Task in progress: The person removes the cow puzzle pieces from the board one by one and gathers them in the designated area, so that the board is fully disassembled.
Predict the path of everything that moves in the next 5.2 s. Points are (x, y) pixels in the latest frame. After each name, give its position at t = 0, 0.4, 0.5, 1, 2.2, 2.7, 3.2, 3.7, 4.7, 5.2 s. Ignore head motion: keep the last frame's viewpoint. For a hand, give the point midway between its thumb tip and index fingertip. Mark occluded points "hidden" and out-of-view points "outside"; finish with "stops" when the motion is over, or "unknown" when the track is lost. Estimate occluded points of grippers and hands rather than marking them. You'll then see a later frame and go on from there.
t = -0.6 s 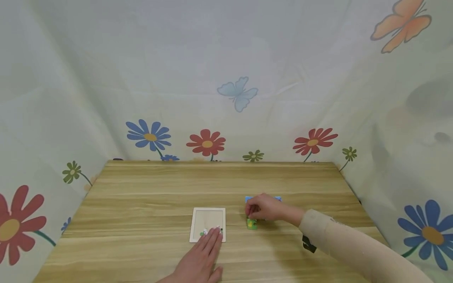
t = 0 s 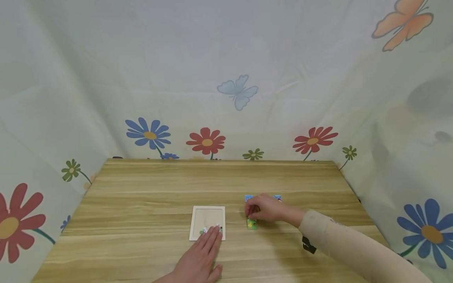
left hand: (218, 245) (218, 245) (218, 245) (218, 245) (225, 242) (228, 243) stops
right hand: (244, 214) (244, 218) (243, 220) (245, 223) (227, 208) (214, 212) (200, 220) (198, 225) stops

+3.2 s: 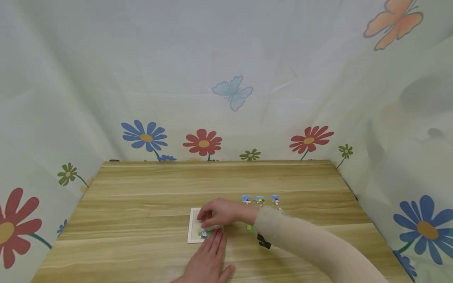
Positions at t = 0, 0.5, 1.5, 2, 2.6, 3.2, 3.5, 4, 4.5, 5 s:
green edge puzzle piece with cow's front legs: (204, 234) (203, 234) (203, 234) (204, 234) (205, 228) (219, 215) (228, 213) (243, 212) (255, 214) (262, 220)
right hand: (198, 221) (196, 226) (196, 227) (197, 226) (199, 220) (211, 207) (219, 204) (233, 203) (246, 205) (252, 212)

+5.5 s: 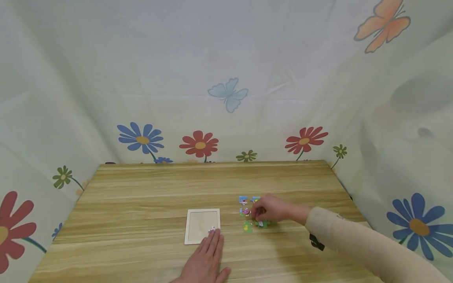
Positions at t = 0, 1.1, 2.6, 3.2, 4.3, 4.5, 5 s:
right hand: (251, 216) (250, 217) (231, 208) (217, 214) (207, 224) (206, 225) (206, 228)

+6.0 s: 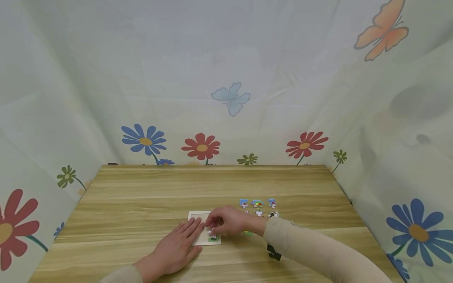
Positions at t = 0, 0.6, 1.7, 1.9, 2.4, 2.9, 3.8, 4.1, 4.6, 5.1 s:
green corner puzzle piece with cow's hind legs: (213, 236) (214, 238) (248, 218) (256, 217) (266, 218) (273, 225) (275, 227) stops
right hand: (206, 227) (207, 228) (241, 208) (248, 207) (257, 208) (264, 214) (266, 216) (267, 217) (267, 226) (270, 227)

